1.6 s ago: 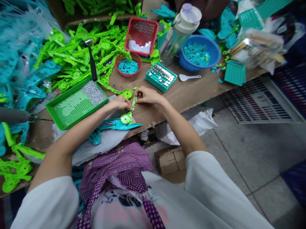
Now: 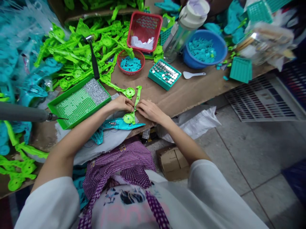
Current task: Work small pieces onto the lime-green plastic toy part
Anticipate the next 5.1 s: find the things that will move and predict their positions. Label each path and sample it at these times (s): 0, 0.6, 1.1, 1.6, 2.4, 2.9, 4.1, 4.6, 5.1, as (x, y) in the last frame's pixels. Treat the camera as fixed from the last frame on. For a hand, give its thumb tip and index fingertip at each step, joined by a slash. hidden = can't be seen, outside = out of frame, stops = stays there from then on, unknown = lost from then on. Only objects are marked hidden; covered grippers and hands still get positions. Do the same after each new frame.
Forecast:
right hand: (137, 109)/(136, 110) (136, 109)/(134, 112) (135, 109)/(135, 110) (135, 109)/(136, 106) (138, 108)/(137, 106) (141, 102)/(139, 102) (138, 99)/(138, 99) (139, 98)/(138, 97) (136, 109)/(131, 104)

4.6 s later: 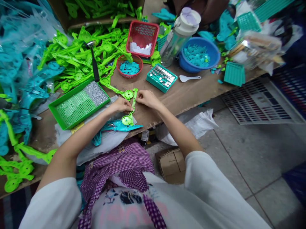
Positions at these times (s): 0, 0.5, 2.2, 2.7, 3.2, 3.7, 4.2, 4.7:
left hand: (135, 112)/(132, 110) (130, 113)/(133, 110) (124, 118)/(130, 115) stops
right hand: (137, 100)/(136, 99) (134, 110)/(130, 106) (131, 110)/(133, 107) (132, 109)/(133, 109) (133, 108)/(134, 110) (134, 108)/(134, 108) (135, 109)/(134, 109) (133, 110)/(134, 111)

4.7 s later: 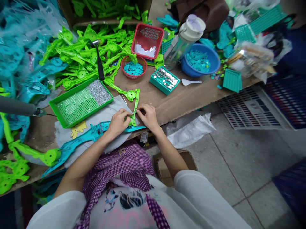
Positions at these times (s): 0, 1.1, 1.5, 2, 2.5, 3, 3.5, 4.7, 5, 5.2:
left hand: (128, 117)/(133, 115) (127, 115)/(130, 114) (132, 112)/(133, 108) (134, 110)/(136, 109) (131, 112)/(136, 111) (132, 112)/(135, 110) (133, 111)/(135, 109) (130, 113)/(135, 112) stops

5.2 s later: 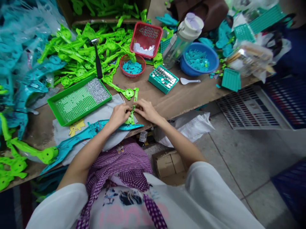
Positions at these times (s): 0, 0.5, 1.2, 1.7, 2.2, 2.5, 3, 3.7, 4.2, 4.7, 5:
left hand: (128, 112)/(133, 111) (130, 114)/(133, 113) (128, 120)/(132, 115) (128, 119)/(133, 116) (127, 120)/(132, 117) (127, 120)/(133, 116) (122, 122)/(128, 119) (121, 121)/(127, 119) (119, 123)/(125, 118) (113, 126)/(120, 122) (111, 125)/(119, 124)
right hand: (134, 109)/(132, 106) (134, 110)/(132, 110) (134, 110)/(132, 109) (133, 109)/(134, 106) (133, 110)/(134, 107) (132, 110)/(134, 106) (133, 110)/(134, 107) (130, 114)/(128, 113) (129, 114)/(128, 115) stops

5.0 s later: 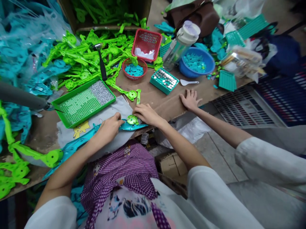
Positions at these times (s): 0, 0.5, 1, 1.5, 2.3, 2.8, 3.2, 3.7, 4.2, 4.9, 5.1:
left hand: (116, 125)/(123, 125) (117, 124)/(123, 126) (118, 120)/(119, 123) (113, 119)/(120, 123) (112, 121)/(120, 124) (115, 120)/(120, 124) (130, 113)/(133, 110) (135, 113)/(137, 111) (134, 113)/(137, 112) (137, 110)/(135, 112) (137, 110)/(134, 112)
right hand: (133, 115)/(133, 116) (131, 119)/(126, 118) (124, 130)/(123, 125) (124, 131)/(122, 124) (124, 131)/(122, 124) (132, 126)/(129, 121) (138, 110)/(137, 111) (138, 110)/(137, 111) (138, 110)/(138, 111) (134, 97)/(136, 97) (139, 98)/(142, 98)

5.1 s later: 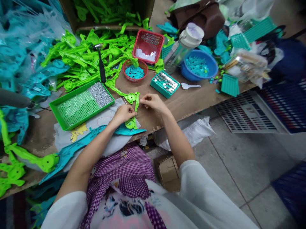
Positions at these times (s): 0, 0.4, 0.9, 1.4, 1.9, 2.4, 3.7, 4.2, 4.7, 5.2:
left hand: (136, 113)/(134, 115) (139, 111)/(138, 102) (140, 102)/(141, 101) (139, 102)/(139, 103) (136, 103)/(136, 101) (138, 105)/(138, 100) (138, 104)/(137, 103) (135, 106)/(134, 109) (139, 114)/(140, 110) (137, 115)/(138, 116)

